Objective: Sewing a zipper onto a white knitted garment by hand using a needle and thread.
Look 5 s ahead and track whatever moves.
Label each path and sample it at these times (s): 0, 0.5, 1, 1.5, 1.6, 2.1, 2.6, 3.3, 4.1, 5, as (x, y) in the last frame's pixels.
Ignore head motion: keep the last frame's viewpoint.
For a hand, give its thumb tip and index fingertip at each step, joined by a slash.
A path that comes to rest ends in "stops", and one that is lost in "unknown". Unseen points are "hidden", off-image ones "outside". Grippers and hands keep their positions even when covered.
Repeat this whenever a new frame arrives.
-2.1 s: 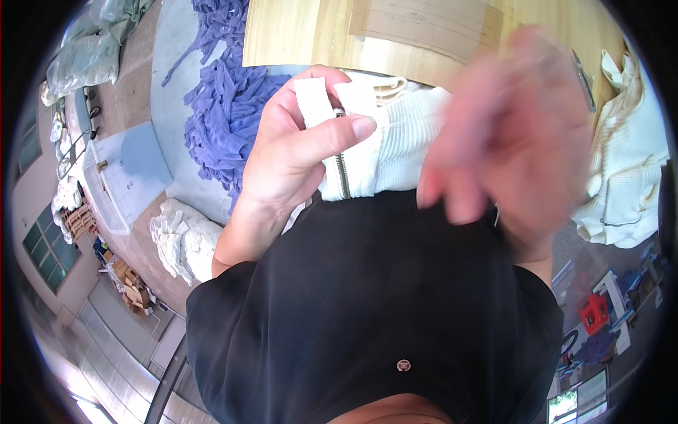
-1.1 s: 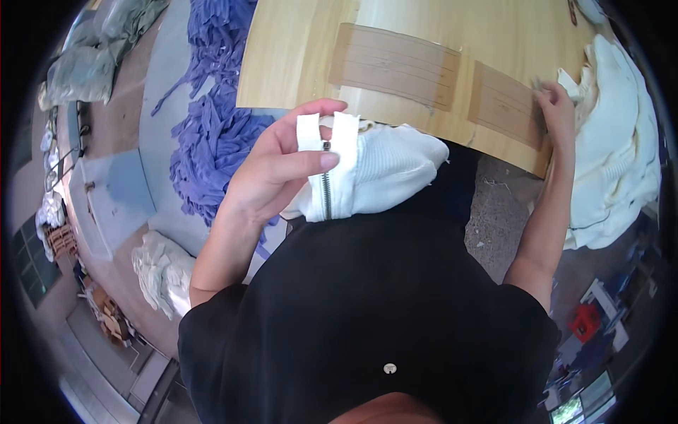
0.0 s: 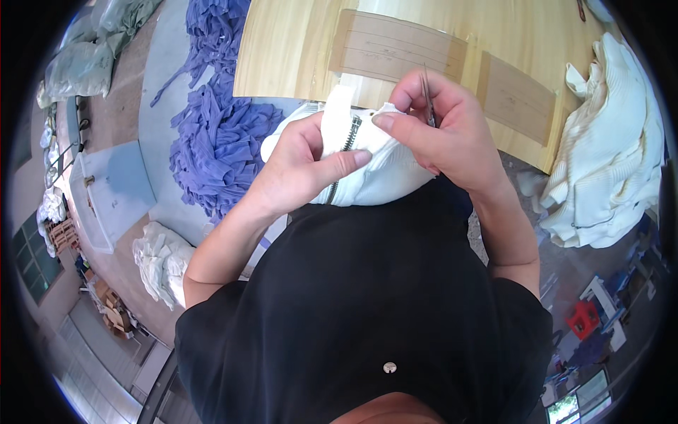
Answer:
metal thread snips: (428, 101) (453, 137) (412, 138) (400, 132) (399, 131) (406, 123) (414, 114) (437, 118) (390, 132) (476, 59)
white zipper tape scrap: hidden hidden hidden (392, 115) (391, 116) hidden hidden hidden hidden (413, 96)
white zipper tape scrap: hidden hidden hidden hidden hidden hidden hidden hidden (380, 113) (335, 78)
left hand: (370, 157)/(374, 131) (370, 134)/(379, 124) (374, 137)/(385, 135) (382, 141)/(391, 140) (383, 141)/(392, 140) (384, 141)/(390, 141) (368, 140)/(379, 129) (357, 139)/(374, 141) (374, 140)/(380, 153) (336, 142)/(330, 134)
right hand: (384, 123)/(396, 117) (462, 101)/(413, 115) (415, 133)/(416, 148) (404, 130)/(415, 147) (404, 131)/(416, 147) (414, 120)/(417, 132) (386, 145)/(396, 128) (428, 94)/(400, 99) (388, 125)/(398, 145) (477, 57)/(490, 58)

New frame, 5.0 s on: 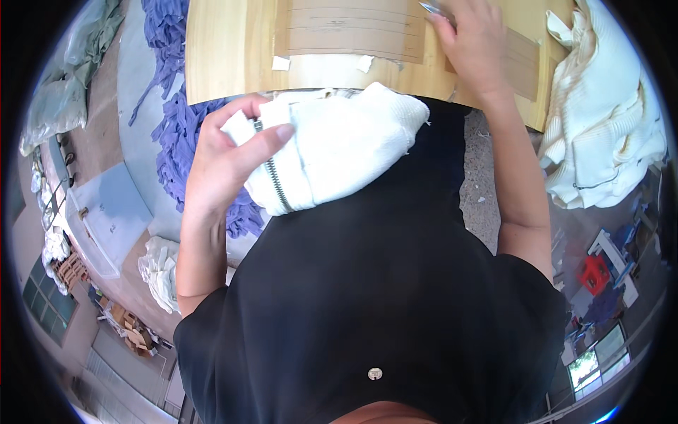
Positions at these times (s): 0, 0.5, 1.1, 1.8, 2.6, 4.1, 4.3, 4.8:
white knitted garment with zipper: (334, 146) (328, 148) (345, 162) (341, 149) (341, 153) (332, 144) (332, 144) (324, 147)
sewing needle with white thread: hidden hidden (347, 97) (422, 34) hidden (366, 101) (367, 98) (390, 100)
left hand: (288, 133)/(281, 125) (281, 140)/(276, 133) (353, 121)/(357, 65) (336, 125)/(336, 79) (322, 146)/(322, 106) (290, 120)/(291, 102) (288, 122)/(291, 111) (289, 119)/(293, 108)
right hand: (441, 12)/(456, 11) (400, 90)/(397, 84) (378, 104)/(375, 99) outside (499, 16)/(485, 14) (363, 105)/(365, 106) (365, 104)/(367, 105) (405, 107)/(392, 101)

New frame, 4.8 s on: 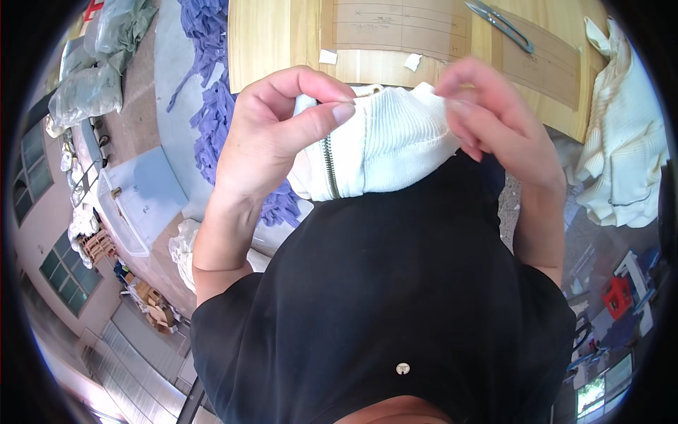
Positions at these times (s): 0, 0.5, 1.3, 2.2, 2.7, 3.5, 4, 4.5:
white knitted garment with zipper: (376, 143) (371, 151) (364, 153) (361, 151) (363, 154) (379, 146) (373, 149) (367, 151)
sewing needle with white thread: (443, 102) (375, 128) (368, 128) (366, 127) (382, 133) (544, 41) (379, 133) (380, 133)
left hand: (342, 113)/(346, 102) (339, 129)/(344, 104) (339, 127)/(344, 102) (342, 124)/(349, 103) (350, 128)/(348, 103) (350, 135)/(346, 106) unknown
right hand: (456, 110)/(444, 102) (408, 127)/(400, 120) (418, 136)/(383, 123) (404, 130)/(380, 121) (424, 118)/(416, 103) (615, 65)/(602, 43) (411, 132)/(399, 128) (407, 132)/(394, 127)

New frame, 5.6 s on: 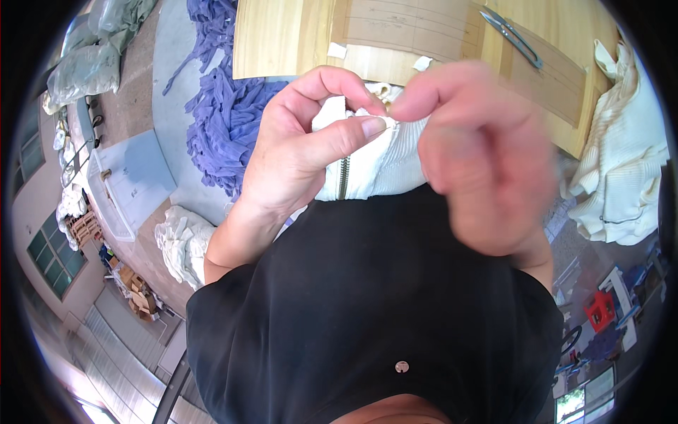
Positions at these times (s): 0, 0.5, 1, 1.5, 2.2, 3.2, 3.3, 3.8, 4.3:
sewing needle with white thread: (408, 121) (502, 91) (405, 131) (399, 126) (410, 123) (397, 128) stops
left hand: (375, 129)/(368, 102) (372, 128)/(364, 99) (372, 138)/(363, 109) (375, 137)/(364, 106) (388, 135)/(376, 102) (377, 135)/(367, 99) (377, 137)/(366, 100) (375, 138)/(364, 98) (381, 140)/(373, 103)
right hand: (425, 140)/(419, 113) (561, 73)/(527, 53) (438, 122)/(423, 116) (431, 132)/(416, 124) (441, 106)/(438, 106) (428, 135)/(416, 128) stops

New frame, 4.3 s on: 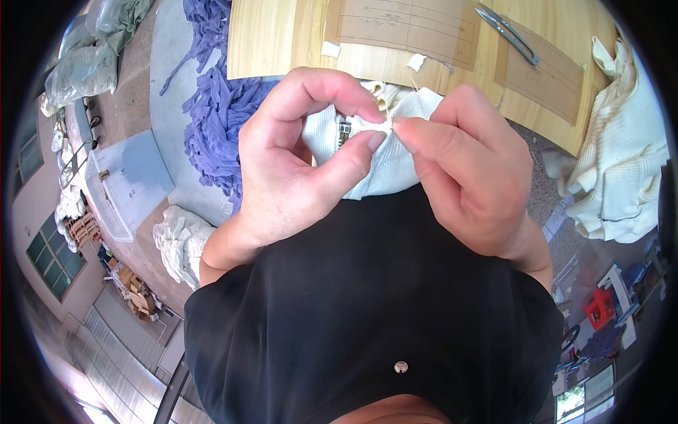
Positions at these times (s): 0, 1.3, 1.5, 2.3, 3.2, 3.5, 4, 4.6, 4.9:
white knitted garment with zipper: (377, 148) (396, 146) (395, 145) (372, 146) (376, 143) (379, 139) (380, 141) (379, 142) (371, 144)
metal thread snips: (509, 35) (509, 35) (509, 35) (509, 35) (509, 35) (509, 35) (505, 32) (486, 70) (411, 104)
sewing needle with white thread: (392, 127) (532, 40) (481, 75) (387, 135) (398, 117) (429, 95) (398, 145) stops
left hand: (373, 139)/(364, 102) (385, 135)/(374, 82) (384, 136)/(373, 76) (376, 148)/(379, 127) (373, 149)/(375, 127) (367, 138)/(368, 114) (351, 136)/(352, 115) (358, 131)/(365, 105) (357, 136)/(366, 108)
right hand: (423, 137)/(405, 126) (623, 71)/(611, 64) (571, 86)/(546, 63) (402, 128)/(404, 120) (421, 130)/(413, 118) (454, 98)/(445, 90) (498, 48)/(509, 26) (479, 75)/(451, 35) (451, 112)/(420, 87)

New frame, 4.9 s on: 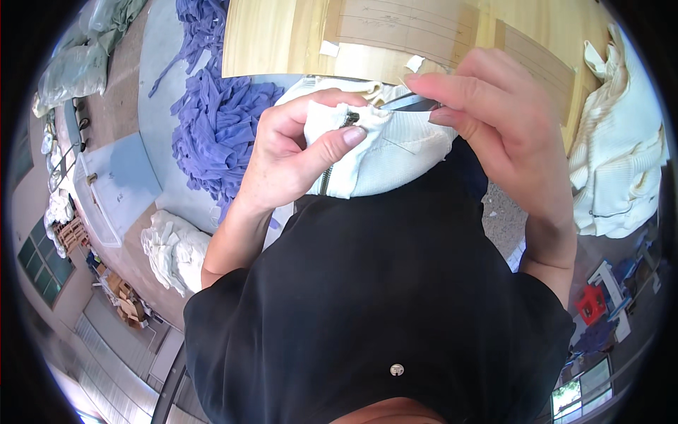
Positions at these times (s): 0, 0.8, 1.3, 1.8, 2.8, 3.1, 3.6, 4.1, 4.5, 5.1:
metal thread snips: (418, 103) (425, 102) (428, 100) (427, 102) (433, 105) (448, 105) (441, 100) (429, 103) (521, 34) (523, 47)
left hand: (359, 135)/(369, 107) (361, 137)/(363, 115) (363, 139)/(361, 117) (363, 142)/(363, 117) (366, 140)/(365, 116) (366, 139)/(367, 113) (364, 139)/(364, 113) (363, 139)/(363, 114) (352, 124)/(352, 101) (345, 114)/(349, 96)
right hand: (453, 112)/(425, 87) (444, 121)/(402, 92) (453, 118)/(414, 87) (450, 123)/(412, 93) (454, 136)/(408, 96) (461, 141)/(414, 97) (455, 145)/(405, 99) (452, 143)/(401, 99) (518, 49)/(516, 24) (407, 145)/(407, 136)

